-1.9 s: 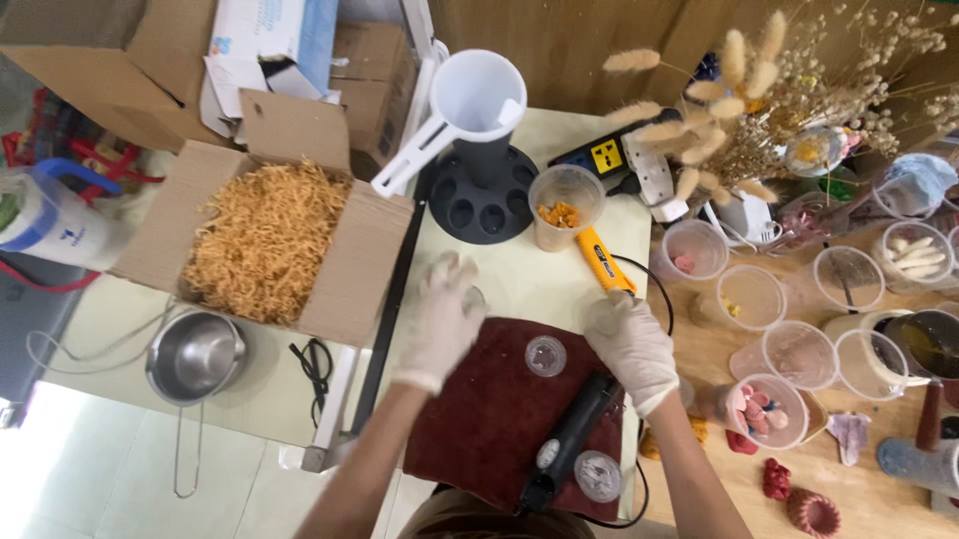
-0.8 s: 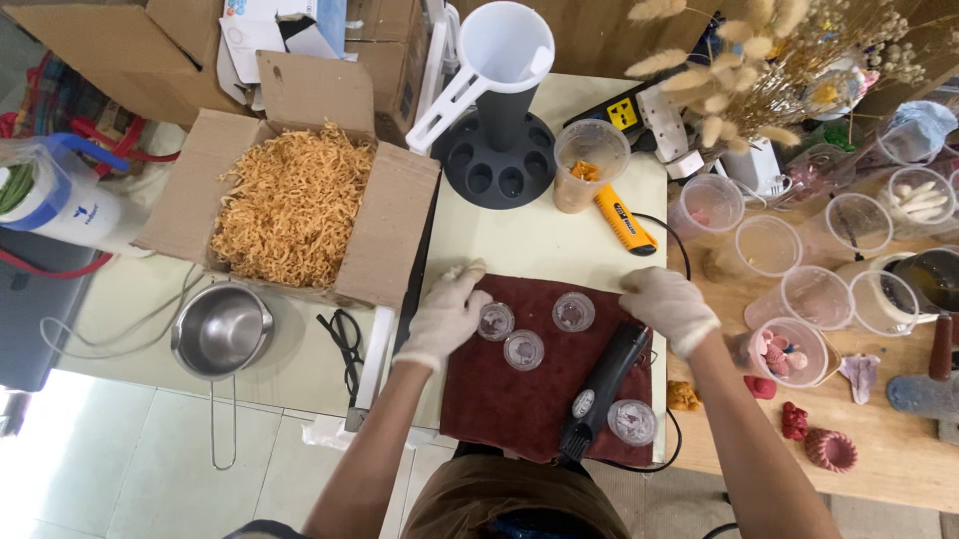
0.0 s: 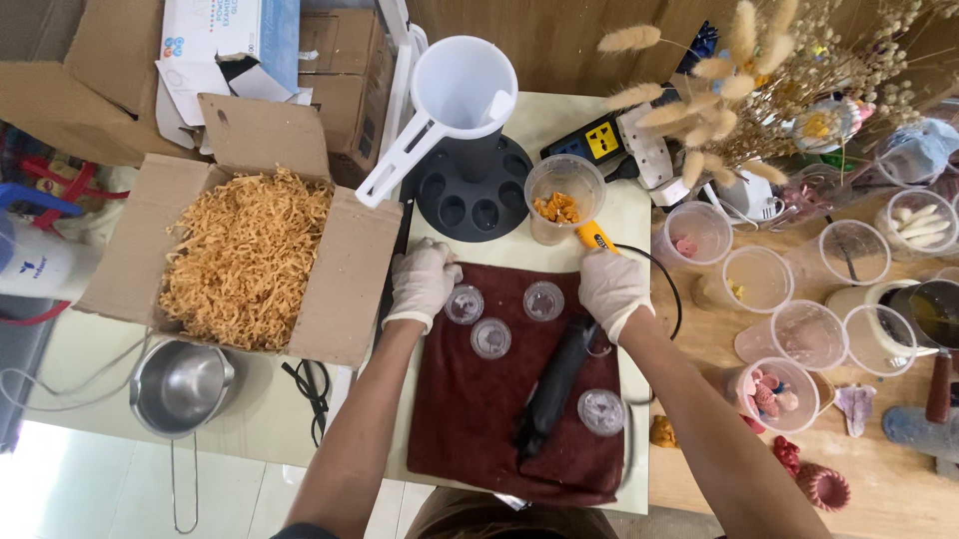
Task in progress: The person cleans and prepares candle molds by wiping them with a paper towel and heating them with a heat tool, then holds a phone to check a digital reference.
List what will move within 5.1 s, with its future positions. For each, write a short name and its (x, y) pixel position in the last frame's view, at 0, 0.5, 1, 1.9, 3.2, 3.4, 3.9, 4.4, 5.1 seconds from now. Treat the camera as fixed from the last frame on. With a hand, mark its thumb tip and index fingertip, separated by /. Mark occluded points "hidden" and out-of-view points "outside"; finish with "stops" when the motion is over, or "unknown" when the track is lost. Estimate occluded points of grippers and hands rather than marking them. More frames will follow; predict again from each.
maroon cloth: (515, 383) (364, 371) stops
black heat gun: (556, 383) (749, 376) stops
small clear cup mold: (601, 412) (593, 399) (570, 403) (484, 470) (775, 420) (801, 402) (870, 337) outside (947, 273)
small clear cup mold: (465, 304) (323, 299) stops
small clear cup mold: (490, 338) (346, 331) stops
small clear cup mold: (542, 301) (750, 299) stops
left hand: (457, 271)/(451, 263) (472, 326)/(466, 289) (452, 398)/(446, 371) (464, 442)/(495, 434) (768, 384)/(801, 394) (788, 366)/(816, 364) (853, 294)/(879, 304) (899, 259)/(921, 267) (931, 242)/(958, 253)
right hand: (594, 271)/(596, 270) (620, 350)/(628, 324) (564, 427)/(588, 372) (482, 515)/(484, 471) (784, 447)/(785, 390) (791, 438)/(793, 396) (846, 385)/(829, 329) outside (908, 317)/(905, 305)

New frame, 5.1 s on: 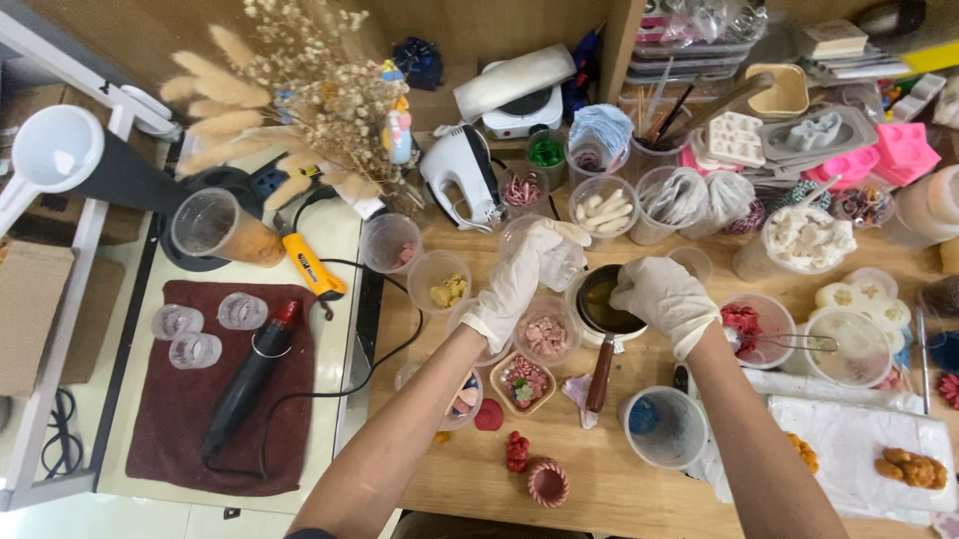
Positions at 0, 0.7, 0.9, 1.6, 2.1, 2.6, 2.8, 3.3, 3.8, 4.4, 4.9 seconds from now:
small clear cup mold: (560, 264) (552, 272) (554, 272) (553, 276) (513, 297) (419, 329) (288, 339) (244, 323) (160, 418) stops
left hand: (546, 235)/(577, 242) (530, 245)/(552, 248) (533, 251)/(565, 253) (536, 250)/(569, 256) (487, 263)/(535, 281) (342, 327)/(411, 328) (240, 411)/(255, 347) (240, 351)/(176, 303) outside outside outside
right hand: (621, 303)/(625, 291) (632, 306)/(623, 298) (633, 292)/(635, 296) (629, 288)/(634, 293) (629, 291)/(657, 300) (576, 309)/(569, 303) (464, 319)/(462, 307) (266, 342)/(265, 304) (261, 288)/(255, 267) outside outside

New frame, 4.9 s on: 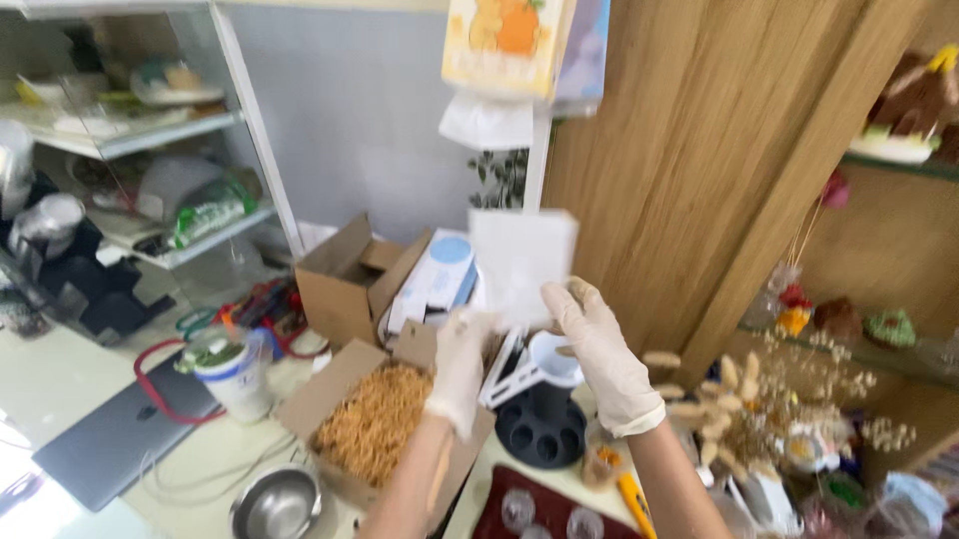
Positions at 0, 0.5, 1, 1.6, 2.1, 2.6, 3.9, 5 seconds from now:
white paper towel: (520, 266) outside outside outside outside outside stops
left hand: (488, 321)/(495, 324) outside/(498, 503) outside outside outside/(451, 537) outside outside/(559, 522) outside
right hand: (549, 293)/(560, 283) (562, 532)/(560, 503) outside outside outside outside outside outside

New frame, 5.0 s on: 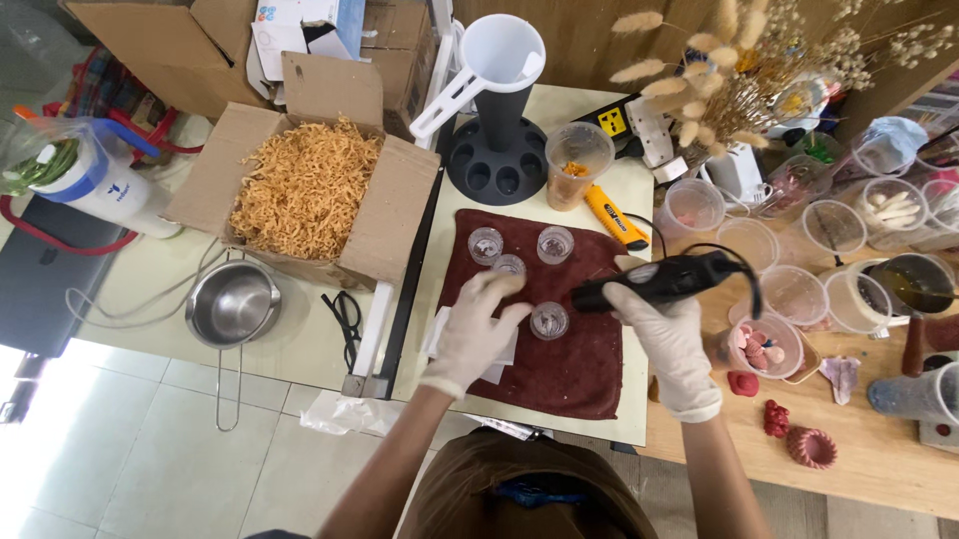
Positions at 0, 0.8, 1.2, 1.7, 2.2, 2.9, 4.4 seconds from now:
black heat gun: (653, 281) (729, 306) (724, 305) (673, 309) (667, 301) (613, 342) (640, 327)
left hand: (532, 314)/(522, 280) (621, 365)/(620, 362) (631, 377)/(632, 370) (543, 312)/(551, 297) (551, 306)/(553, 298) (736, 229)/(745, 241) (893, 265)/(884, 262)
right hand: (612, 292)/(630, 279) (687, 304)/(699, 288) (683, 303)/(692, 298) (634, 312)/(641, 291) (624, 306)/(632, 301) (587, 349)/(599, 332) (649, 356)/(641, 332)

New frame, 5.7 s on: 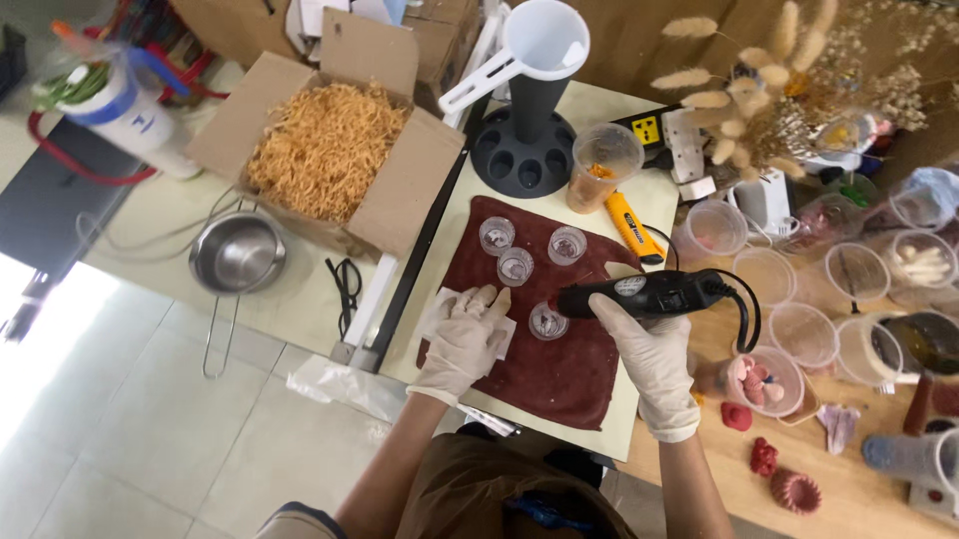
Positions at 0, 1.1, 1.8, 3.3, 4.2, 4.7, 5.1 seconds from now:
black heat gun: (641, 293) (588, 278) (582, 288) (568, 269) (563, 259) (564, 254) (576, 254)
white paper towel: (468, 325) (390, 285) (448, 293) (455, 317) stops
left hand: (500, 333)/(505, 292) (387, 291)/(369, 300) (445, 303)/(426, 316) (449, 313)/(435, 328) stops
right hand: (598, 303)/(614, 270) (547, 286)/(560, 257) (542, 295)/(557, 265) (528, 286)/(545, 262) (524, 281)/(541, 258) (524, 275)/(541, 252) (537, 275)/(552, 253)

